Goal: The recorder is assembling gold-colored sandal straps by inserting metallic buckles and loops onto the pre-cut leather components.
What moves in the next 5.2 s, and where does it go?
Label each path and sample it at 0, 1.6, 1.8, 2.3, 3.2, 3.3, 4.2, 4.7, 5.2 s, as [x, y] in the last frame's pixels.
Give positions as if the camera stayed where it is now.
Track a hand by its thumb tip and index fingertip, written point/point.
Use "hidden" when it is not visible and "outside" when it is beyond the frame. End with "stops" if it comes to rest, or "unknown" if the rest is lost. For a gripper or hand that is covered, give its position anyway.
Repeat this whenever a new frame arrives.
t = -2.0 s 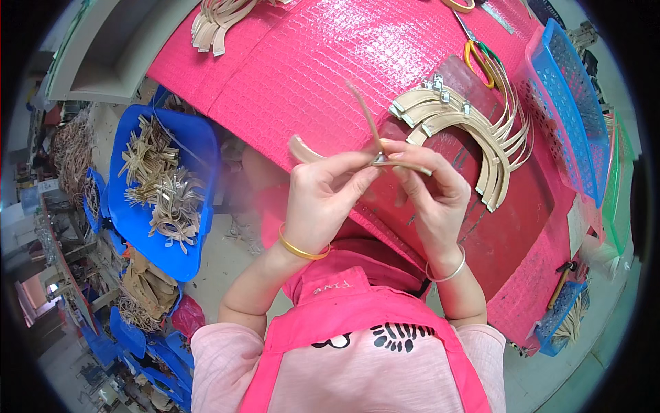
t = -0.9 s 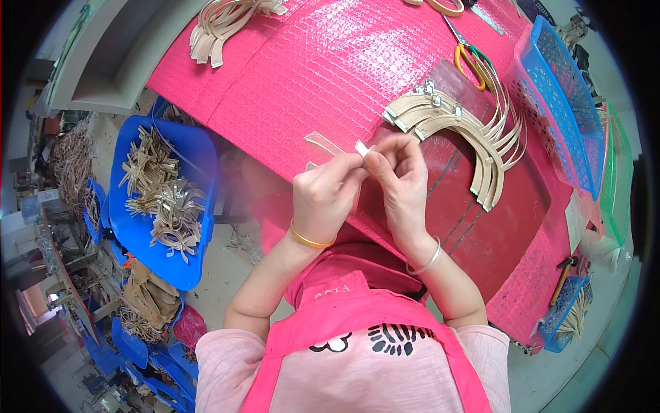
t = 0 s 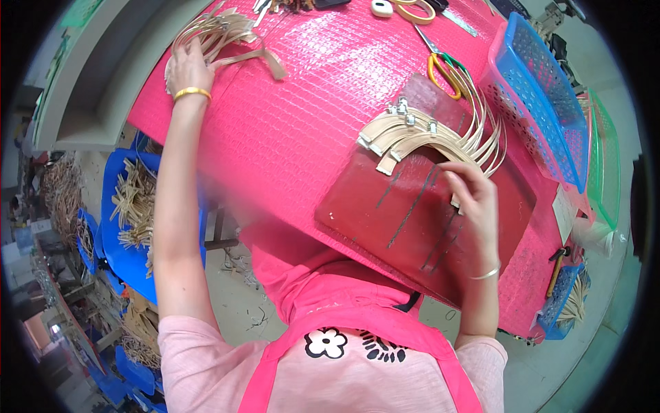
gold sandal strap with buckle: hidden [369, 221] [378, 223] [369, 217] [382, 195] [377, 198] [392, 198] [390, 208] [368, 201]
left hand: [220, 53]/[204, 38] [327, 156]/[324, 146] [349, 157]/[350, 154] [350, 185]/[358, 173] [338, 191]/[335, 168] [361, 208]/[361, 198] [388, 197]/[404, 193] [385, 208]/[398, 203] [367, 205]/[375, 193]
right hand: [450, 173]/[444, 166] [450, 302]/[437, 295] [423, 243]/[419, 237] [367, 204]/[360, 214] [381, 191]/[363, 192] [383, 200]/[369, 186] [401, 247]/[396, 238] [409, 245]/[410, 233] [384, 203]/[382, 190]

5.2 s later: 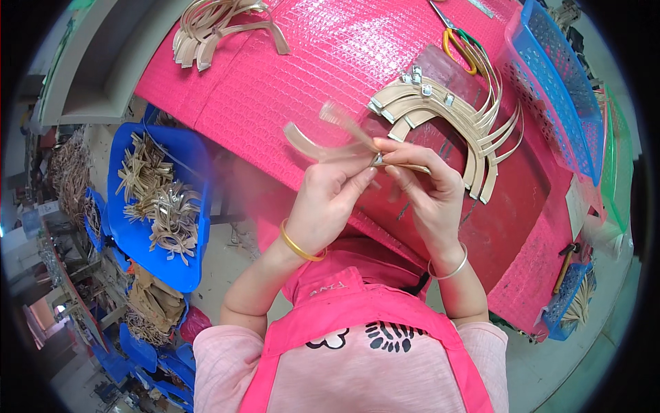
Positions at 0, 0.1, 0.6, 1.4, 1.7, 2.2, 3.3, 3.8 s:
gold sandal strap with buckle: [377, 159] [378, 159] [380, 157] [376, 165] [350, 143] [247, 29] [235, 35] [235, 35]
gold sandal strap with buckle: hidden hidden hidden hidden hidden hidden [454, 187] [408, 204]
gold sandal strap with buckle: hidden hidden hidden hidden hidden hidden [444, 174] [407, 154]
left hand: [376, 169]/[385, 158] [371, 174]/[379, 155] [371, 165]/[373, 151] [374, 175]/[374, 161] [341, 146]/[349, 124] [230, 23]/[230, 7] [386, 126]/[384, 116] [374, 109]/[377, 102]
right hand: [394, 166]/[392, 153] [391, 165]/[390, 151] [396, 161]/[396, 146] [367, 135]/[377, 139] [332, 88]/[334, 107] [411, 151]/[402, 156] [501, 222]/[501, 205] [507, 307]/[500, 294]

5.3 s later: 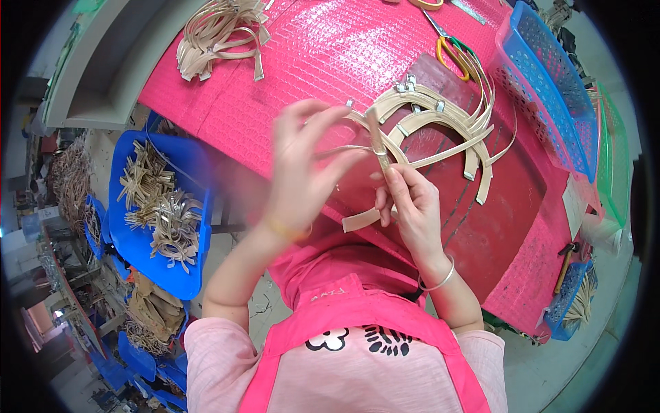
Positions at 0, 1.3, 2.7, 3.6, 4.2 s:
gold sandal strap with buckle: [384, 165] [398, 171] [364, 170] [352, 156] [237, 59]
left hand: [352, 150]/[351, 132] [400, 173]/[414, 173] [360, 171]/[358, 162] [336, 172]/[343, 149] [226, 36]/[232, 19]
right hand: [390, 174]/[375, 181] [415, 211]/[417, 204] [372, 168]/[388, 181] [336, 105]/[346, 120] [387, 138]/[379, 141]

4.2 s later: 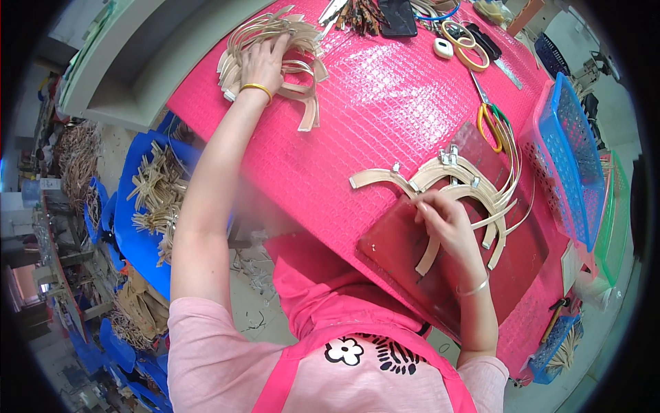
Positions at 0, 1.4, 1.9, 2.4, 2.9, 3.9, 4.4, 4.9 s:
gold sandal strap with buckle: [284, 87] [307, 78] stops
gold sandal strap with buckle: [407, 188] [425, 283] [419, 268] [417, 255] [423, 247] [446, 259] [444, 257] [420, 248]
left hand: [272, 57]/[282, 39] [403, 210]/[398, 214] [406, 214]/[410, 221] [407, 221]/[416, 212] [406, 247]/[404, 238] [436, 249]/[444, 251] [433, 260]/[431, 264] [407, 253]/[409, 238]
right hand: [424, 204]/[416, 204] [464, 309]/[460, 308] [415, 239]/[404, 247] [417, 230]/[402, 235] [420, 249]/[412, 235] [438, 283]/[447, 276] [448, 242]/[449, 241] [431, 254]/[432, 245]

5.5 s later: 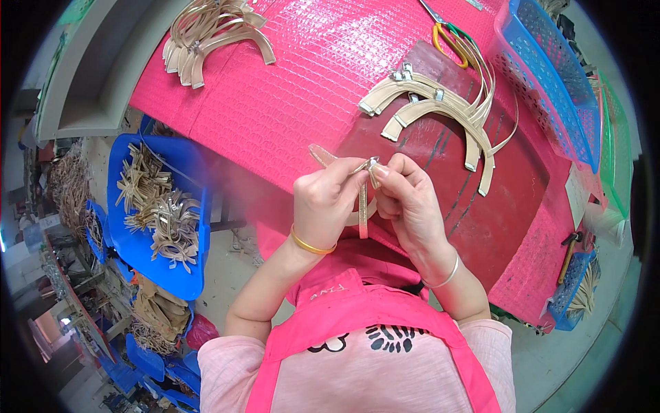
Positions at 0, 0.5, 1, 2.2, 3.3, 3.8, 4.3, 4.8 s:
gold sandal strap with buckle: [370, 171] [366, 177] [334, 158] [223, 51] stops
gold sandal strap with buckle: hidden hidden hidden [368, 206] [364, 185] [379, 168] [389, 180] [404, 185]
left hand: [364, 172]/[363, 162] [352, 173]/[354, 158] [311, 133]/[322, 120] [332, 126]/[329, 115] [346, 152]/[345, 128] [339, 160]/[335, 143] [389, 184]/[401, 183] [401, 178]/[415, 185]
right hand: [382, 167]/[388, 183] [363, 154]/[356, 152] [308, 86]/[301, 90] [484, 278]/[477, 266] [358, 155]/[347, 167] [378, 165]/[358, 173] [413, 175]/[408, 158] [412, 228]/[414, 221]

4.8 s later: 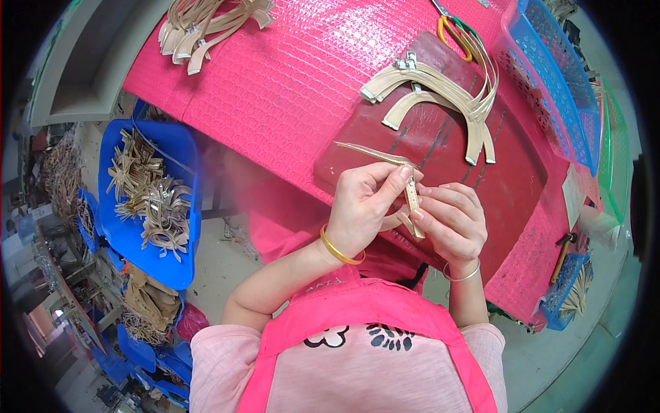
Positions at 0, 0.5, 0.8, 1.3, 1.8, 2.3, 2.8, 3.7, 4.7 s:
gold sandal strap with buckle: [408, 173] [408, 176] [405, 179] [404, 172] [386, 168] [384, 171] [383, 171] [233, 35] [233, 35]
gold sandal strap with buckle: hidden hidden hidden hidden hidden hidden hidden [449, 83] [386, 181]
left hand: [405, 167]/[417, 175] [399, 178]/[414, 187] [393, 179]/[413, 188] [398, 181]/[408, 193] [384, 183]/[389, 166] [373, 170]/[373, 157] [373, 174]/[374, 159] [414, 83]/[412, 72] [371, 137]/[374, 138]
right hand: [413, 219]/[416, 211] [418, 186]/[424, 178] [419, 166]/[425, 164] [415, 160]/[415, 153] [400, 177]/[395, 164] [401, 167]/[402, 177] [370, 123]/[370, 126] [495, 132]/[500, 123] [392, 170]/[376, 178]

